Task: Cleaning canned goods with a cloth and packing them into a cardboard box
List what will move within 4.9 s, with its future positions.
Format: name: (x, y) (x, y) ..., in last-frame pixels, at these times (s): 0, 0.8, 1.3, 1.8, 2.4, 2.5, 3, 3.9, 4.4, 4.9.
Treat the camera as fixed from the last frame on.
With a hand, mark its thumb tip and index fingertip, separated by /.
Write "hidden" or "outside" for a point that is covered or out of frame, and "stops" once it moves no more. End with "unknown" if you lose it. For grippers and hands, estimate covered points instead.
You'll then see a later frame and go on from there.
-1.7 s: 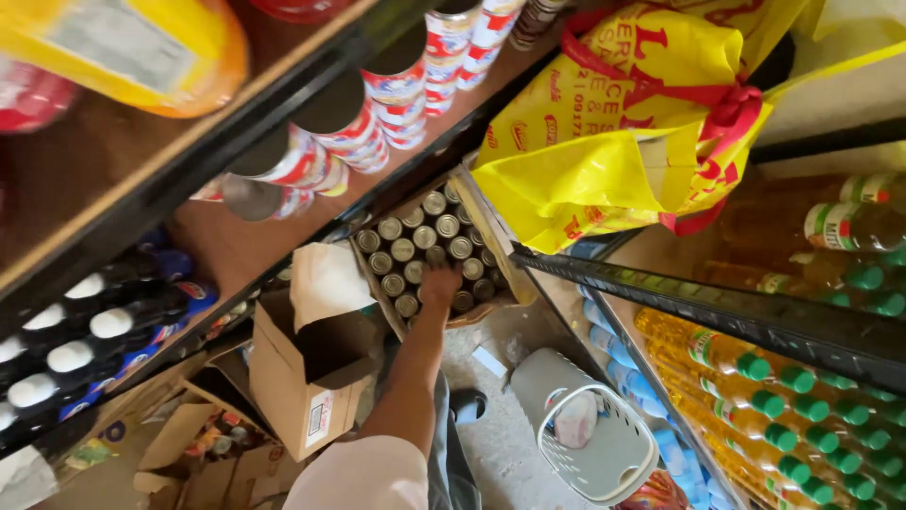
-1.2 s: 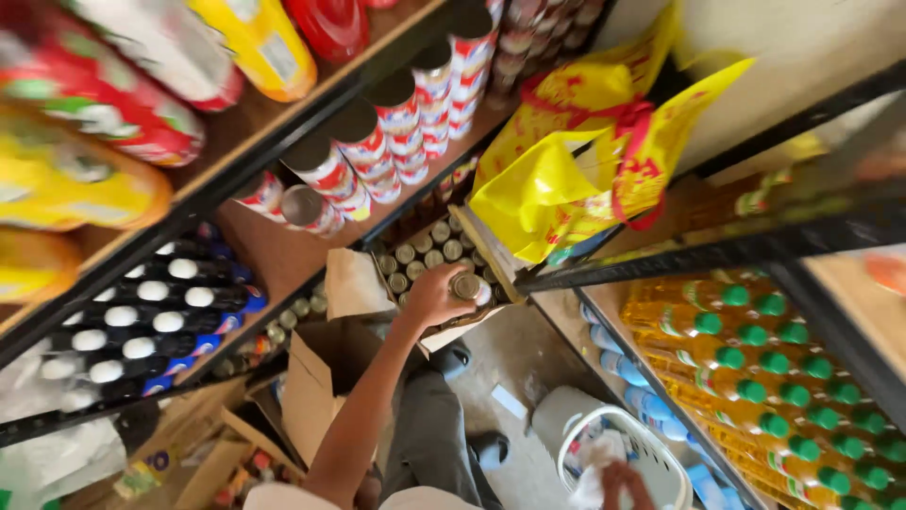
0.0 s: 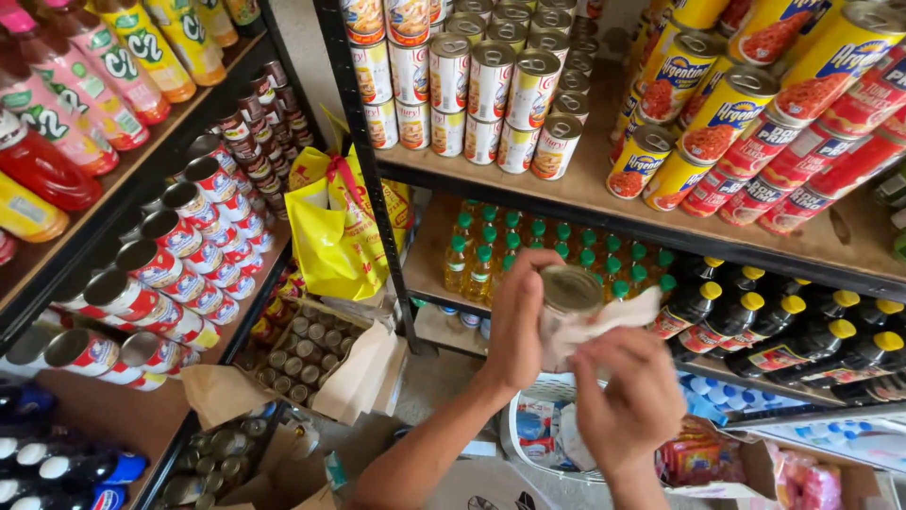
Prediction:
white wiping cloth: (606, 323) (452, 273) (431, 263) (448, 259) (475, 262) (472, 249) (487, 230) (541, 273) hidden hidden
small white-label tuna can: (569, 305) (388, 252) (375, 266) (406, 279) (445, 276) (452, 275) (468, 246) (588, 279) (565, 304) (558, 316)
left hand: (534, 282)/(566, 273) (395, 258)/(373, 238) (356, 264)/(360, 248) (384, 260)/(419, 258) (436, 243)/(457, 262) (440, 246)/(461, 262) (463, 244)/(483, 243) (590, 249)/(580, 206) (609, 295)/(598, 265) (612, 299)/(596, 264)
right hand: (580, 350)/(591, 347) (430, 308)/(443, 300) (409, 297)/(421, 287) (432, 289)/(446, 280) (447, 285)/(458, 283) (451, 279)/(463, 269) (461, 290)/(486, 242) (570, 328)/(579, 287) (592, 302)/(570, 316) (559, 299)/(544, 312)

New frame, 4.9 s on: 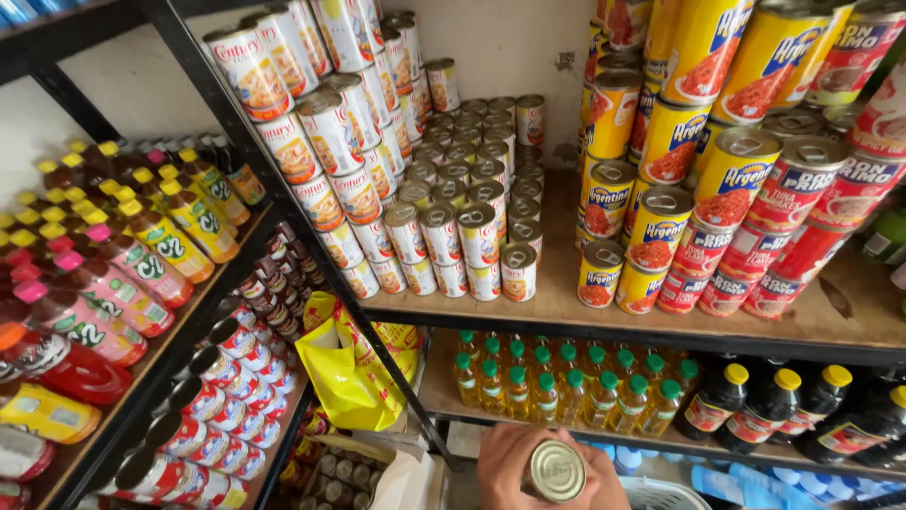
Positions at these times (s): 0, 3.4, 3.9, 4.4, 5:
white wiping cloth: hidden (555, 281) (579, 360) outside outside
left hand: (584, 473)/(557, 436) (475, 30)/(479, 16) (443, 349)/(435, 354) (339, 481)/(331, 487) (373, 477)/(373, 469)
right hand: (567, 438)/(554, 453) (571, 271)/(578, 290) (587, 335)/(595, 364) outside outside

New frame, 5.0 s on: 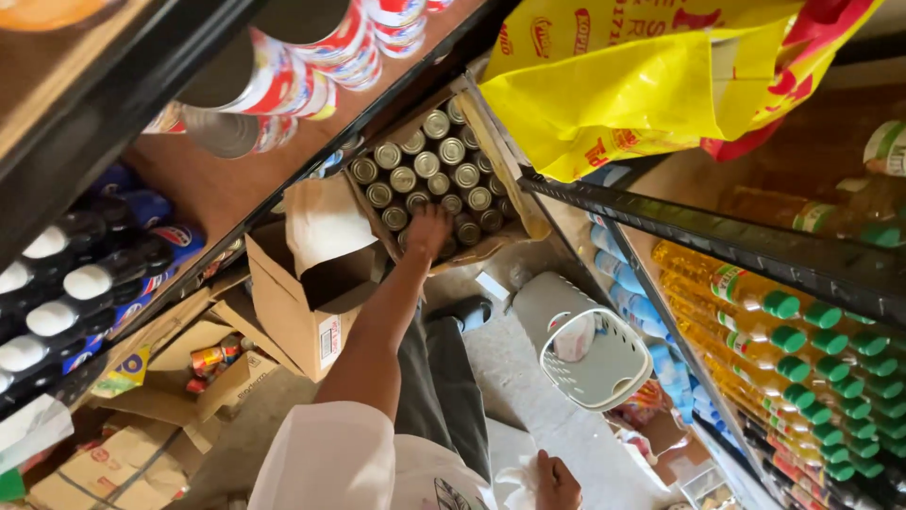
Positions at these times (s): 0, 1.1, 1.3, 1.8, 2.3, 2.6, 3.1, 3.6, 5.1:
white wiping cloth: (518, 482) (619, 449) outside outside outside outside outside outside outside
small white-label tuna can: hidden (465, 232) (514, 338) outside outside outside outside outside outside
left hand: (440, 224)/(443, 213) (435, 256)/(440, 228) (514, 393)/(526, 323) outside outside outside unknown
right hand: (544, 458)/(535, 475) (630, 461)/(629, 462) outside outside outside outside outside outside outside

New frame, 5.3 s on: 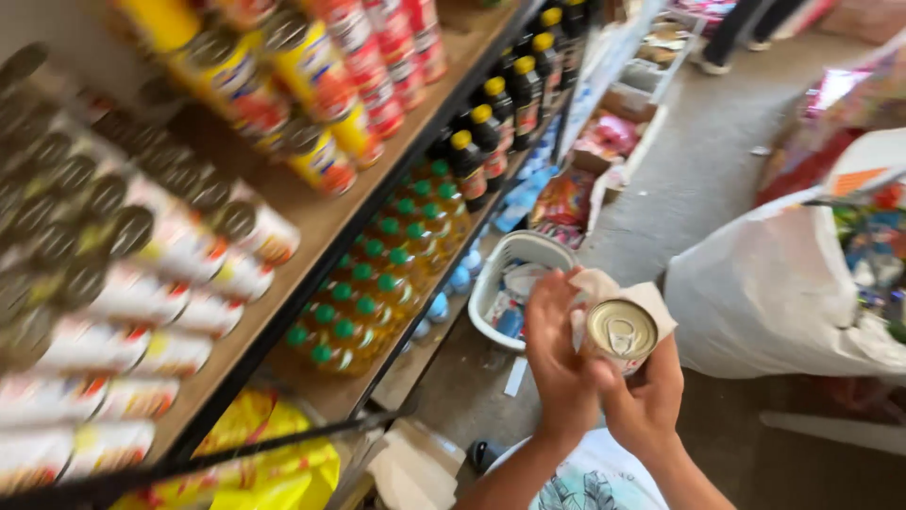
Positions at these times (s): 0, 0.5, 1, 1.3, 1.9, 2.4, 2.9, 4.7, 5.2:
white wiping cloth: (623, 293) (821, 328) (886, 432) outside (878, 422) (815, 266) (753, 210) hidden hidden
small white-label tuna can: (619, 334) (780, 292) (903, 427) outside outside (791, 288) (750, 234) outside outside
left hand: (612, 350)/(581, 277) (807, 300)/(783, 276) outside outside outside (821, 324)/(823, 281) (767, 247)/(751, 216) outside outside
right hand: (602, 361)/(628, 307) (773, 389)/(813, 341) (869, 482)/(842, 436) outside/(860, 477) (883, 419)/(865, 401) (802, 317)/(805, 286) (780, 228)/(770, 224) unknown

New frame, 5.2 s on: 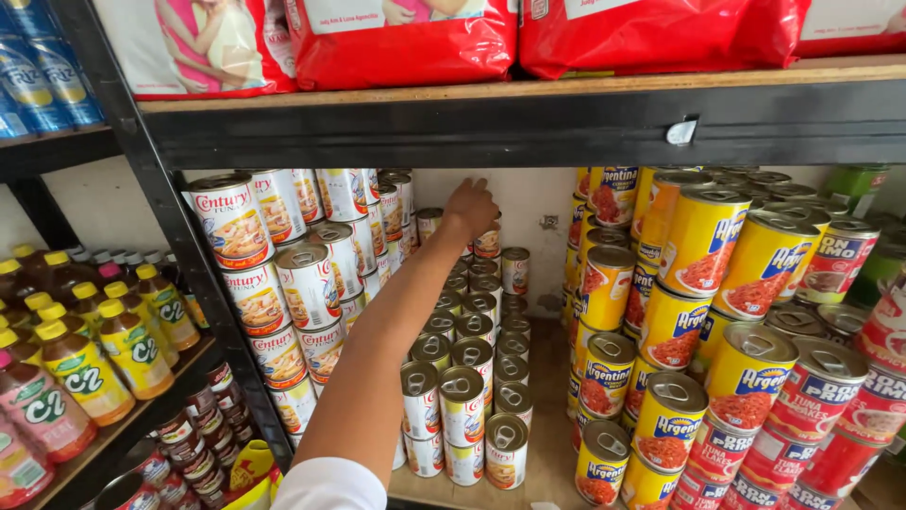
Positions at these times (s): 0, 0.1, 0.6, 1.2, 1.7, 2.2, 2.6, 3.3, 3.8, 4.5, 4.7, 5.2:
left hand: (497, 226)/(485, 214) (501, 225)/(488, 213) (524, 294)/(510, 286) outside outside outside outside outside outside unknown

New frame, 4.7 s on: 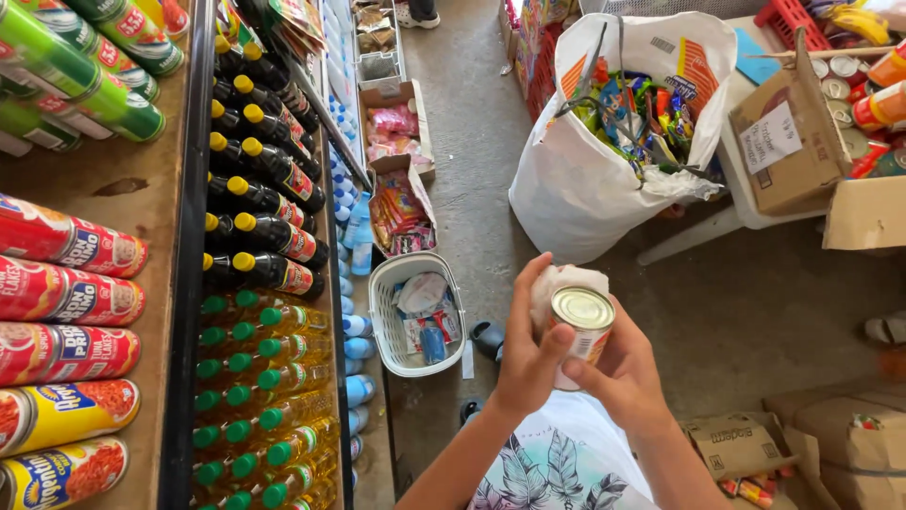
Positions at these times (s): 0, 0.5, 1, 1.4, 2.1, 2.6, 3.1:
white wiping cloth: (561, 280) (527, 244) (494, 249) (446, 258) (495, 322) (497, 190) (485, 255)
small white-label tuna can: (580, 329) (558, 281) (528, 279) (477, 283) (440, 289) (491, 268) (485, 282)
left hand: (572, 328)/(549, 259) (533, 318)/(497, 262) (456, 271)/(451, 242) (433, 282)/(447, 227) (395, 279)/(439, 250) (528, 273)/(504, 260) (520, 285)/(482, 249)
right hand: (564, 370)/(570, 294) (544, 304)/(544, 251) (502, 324)/(502, 271) (483, 339)/(457, 280) (457, 304)/(446, 286) (524, 224)/(509, 206) (525, 307)/(497, 265)

